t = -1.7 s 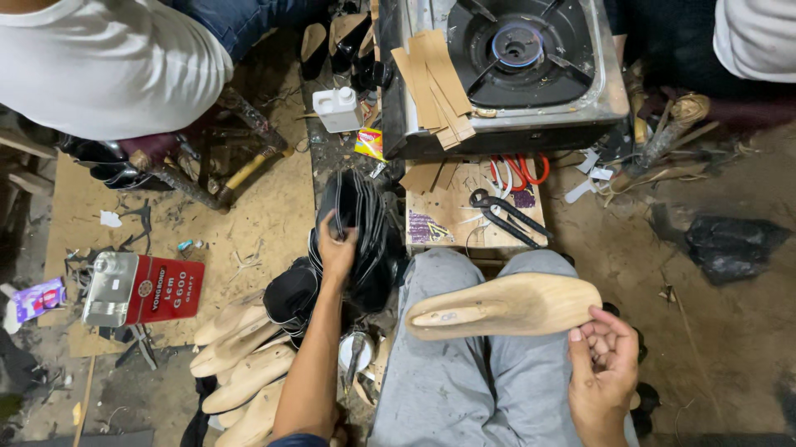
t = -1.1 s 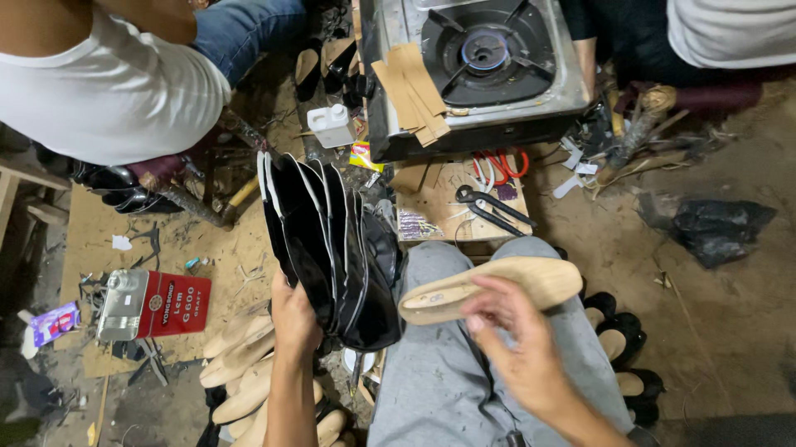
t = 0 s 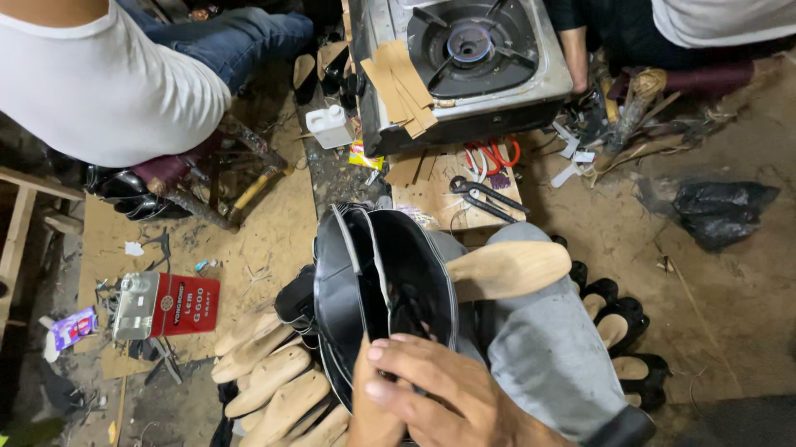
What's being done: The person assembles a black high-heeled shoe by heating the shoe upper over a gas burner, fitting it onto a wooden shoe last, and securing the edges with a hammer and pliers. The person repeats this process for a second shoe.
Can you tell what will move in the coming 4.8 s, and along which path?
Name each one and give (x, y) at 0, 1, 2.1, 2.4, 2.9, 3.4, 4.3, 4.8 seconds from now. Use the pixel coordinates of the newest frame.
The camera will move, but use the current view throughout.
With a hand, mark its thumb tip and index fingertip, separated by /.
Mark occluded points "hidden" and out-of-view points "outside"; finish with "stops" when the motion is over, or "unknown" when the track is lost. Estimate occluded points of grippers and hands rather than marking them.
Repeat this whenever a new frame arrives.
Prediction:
stack of black shoe uppers: (379, 286) (442, 349) (430, 324) (367, 312) (337, 282) (333, 232) (374, 248) (374, 248)
glossy black shoe upper with white edge: hidden (446, 322) (621, 421) (611, 357) (650, 327) (647, 294) (586, 293) (582, 279)
left hand: (412, 357)/(405, 326) (355, 331)/(377, 317) (404, 390)/(390, 344) (341, 368)/(339, 337) (318, 322)/(287, 281) (327, 252)/(323, 243) (460, 337)/(464, 288) (435, 348)/(430, 336)
right hand: (399, 394)/(381, 379) (451, 337)/(486, 284) (667, 399)/(656, 345) (702, 303)/(679, 276) (765, 313)/(709, 278) (760, 276)/(739, 251) (654, 267)/(628, 231) (666, 277)/(655, 255)

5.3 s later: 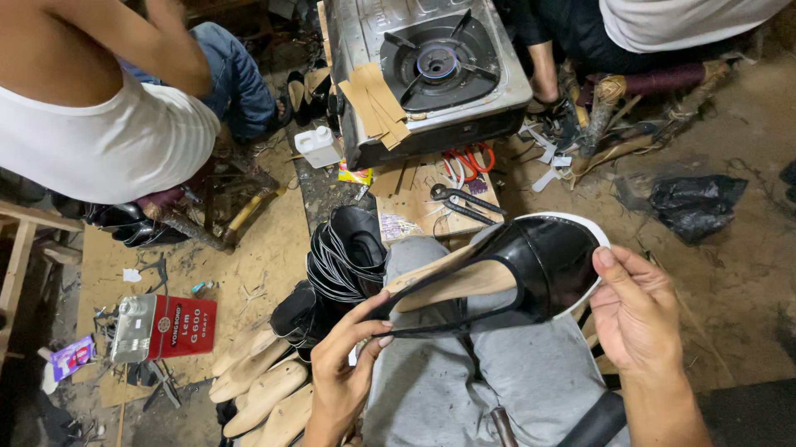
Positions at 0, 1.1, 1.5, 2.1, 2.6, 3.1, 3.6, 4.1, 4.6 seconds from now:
glossy black shoe upper with white edge: (522, 271) (446, 9) outside (434, 43) (426, 44) (427, 38) (421, 39) (425, 46) (431, 51)
left hand: (383, 338)/(384, 328) (416, 39)/(406, 30) (444, 11)/(431, 10) (404, 59)/(394, 45) (393, 54)/(378, 49) (383, 57)/(401, 55) (375, 62)/(393, 64) (398, 82)/(384, 77) (399, 84)/(387, 77)
right hand: (605, 260)/(600, 248) (499, 306)/(493, 291) (500, 305)/(491, 294) (500, 313)/(492, 301) stops

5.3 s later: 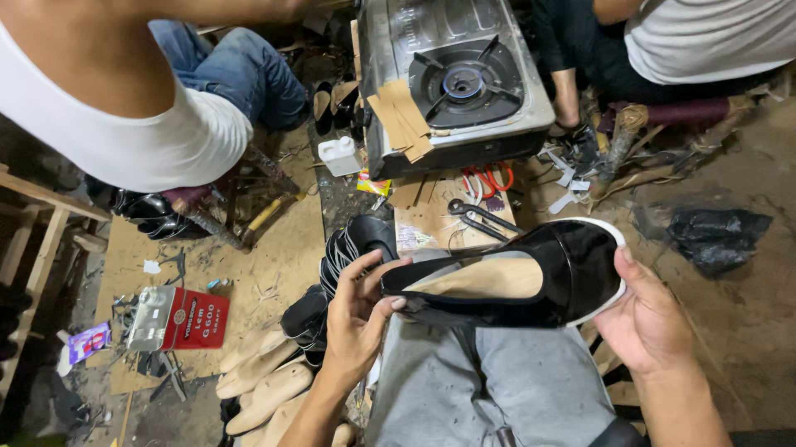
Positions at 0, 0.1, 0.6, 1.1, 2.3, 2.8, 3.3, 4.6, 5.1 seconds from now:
wooden shoe last: (483, 278) (483, 278) (483, 278) (483, 278) (483, 278) (521, 330) (524, 327) (492, 334) (483, 331)
glossy black shoe upper with white edge: (541, 276) (536, 274) (514, 253) (509, 268) (556, 314) (522, 299) (529, 298) (548, 314) (546, 317)
left hand: (397, 301)/(390, 265) (394, 307)/(388, 270) (354, 301)/(359, 275) (353, 317)/(353, 287) (431, 355)/(430, 324) (451, 358)/(446, 322) (462, 365)/(451, 326) (432, 357)/(429, 328) (429, 350)/(423, 318)
right hand: (618, 254)/(593, 238) (609, 258)/(592, 244) (603, 241)/(592, 237) (581, 241)/(564, 238) (620, 306)/(611, 304) (615, 304)/(607, 304) (610, 297)/(607, 300) (602, 307)/(606, 311) (601, 307)/(593, 306)

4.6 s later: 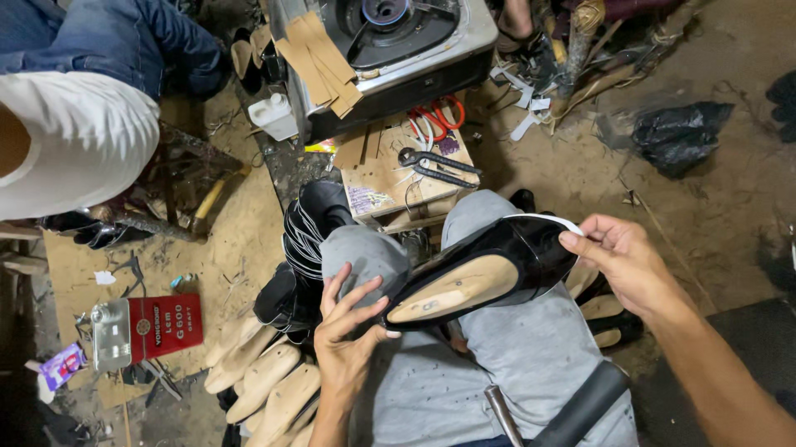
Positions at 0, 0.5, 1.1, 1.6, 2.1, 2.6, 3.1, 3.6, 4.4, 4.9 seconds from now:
wooden shoe last: (460, 288) (458, 285) (403, 301) (328, 234) (302, 221) (323, 248) (357, 288) (394, 385) (347, 290) (351, 240)
glossy black shoe upper with white edge: (512, 261) (511, 263) (462, 300) (379, 220) (365, 211) (404, 218) (427, 214) (444, 286) (412, 224) (416, 199)
black-handled pliers: (437, 166) (437, 166) (437, 166) (425, 156) (427, 143) (505, 156) (506, 261) (537, 312) (454, 246) (436, 224)
left hand: (397, 331)/(387, 302) (393, 324)/(381, 292) (515, 316)/(523, 267) (339, 208)/(315, 168) (332, 205)/(307, 168) (385, 210)/(364, 161) (414, 237)/(392, 190) (457, 301)/(446, 262) (423, 247)/(400, 195) (402, 221)/(397, 178)
right hand: (567, 240)/(572, 243) (567, 239)/(559, 240) (561, 271)/(537, 275) (438, 166)/(441, 156) (433, 158)/(440, 148) (483, 169)/(494, 157) (509, 311)/(483, 289) (532, 351)/(517, 319) (446, 283)/(465, 265) (424, 256)/(438, 249)

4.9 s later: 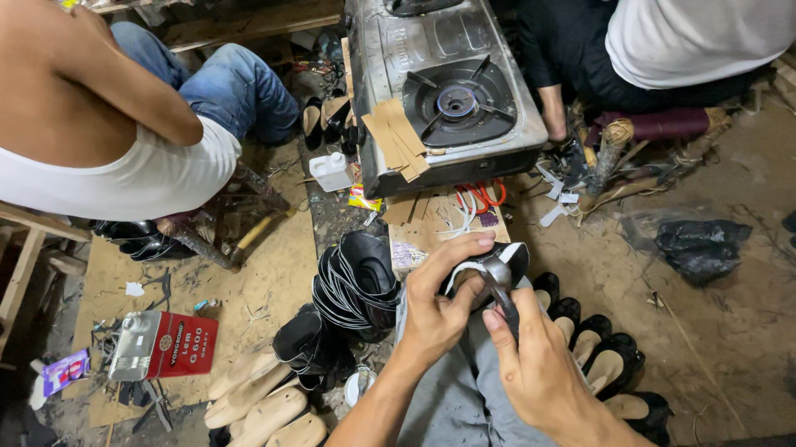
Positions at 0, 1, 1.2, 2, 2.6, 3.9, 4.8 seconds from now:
wooden shoe last: (473, 283) (482, 297) (484, 299) (480, 305) (463, 288) (497, 357) (502, 377)
glossy black shoe upper with white edge: (495, 263) (501, 280) (503, 282) (498, 290) (484, 267) (511, 375) (510, 387)
black-handled pliers: (500, 288) (524, 316) (522, 319) (515, 318) (494, 294) (582, 371) (561, 341)
left hand: (477, 280)/(484, 243) (493, 296)/(495, 263) (489, 298)/(495, 264) (490, 304)/(493, 270) (471, 284)/(473, 249) (488, 284)/(463, 228) (505, 330)/(493, 295)
right hand: (491, 313)/(501, 310) (517, 352)/(518, 326) (511, 355)/(519, 315) (515, 362)/(530, 337) (497, 332)/(506, 309) (567, 380)/(563, 371) (554, 350)/(553, 349)

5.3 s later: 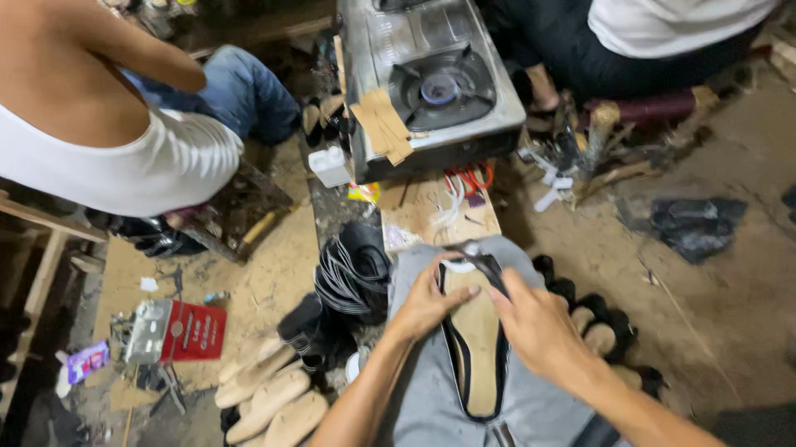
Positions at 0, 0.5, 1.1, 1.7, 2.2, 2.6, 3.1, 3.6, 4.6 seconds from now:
wooden shoe last: (476, 333) (461, 338) (525, 287) (447, 245) (457, 253) (447, 303) (501, 439) outside (471, 256)
glossy black shoe upper with white edge: (485, 338) (483, 334) (467, 271) (450, 274) (451, 274) (429, 271) (487, 375) (491, 386) (479, 260)
black-handled pliers: (488, 271) hidden hidden outside outside outside hidden hidden outside
left hand: (478, 290)/(469, 257) (454, 307)/(442, 261) (416, 262)/(441, 250) (420, 233)/(431, 229) (430, 241)/(438, 231) (422, 290)/(417, 255) (473, 437)/(460, 368) (446, 379)/(443, 392) (505, 274)/(480, 238)
right hand: (494, 289)/(505, 285) (544, 361)/(534, 353) (542, 345)/(548, 299) (546, 318)/(524, 279) (466, 337)/(501, 280) (496, 396)/(501, 323) (543, 376)/(538, 362) (538, 373)/(547, 370) outside

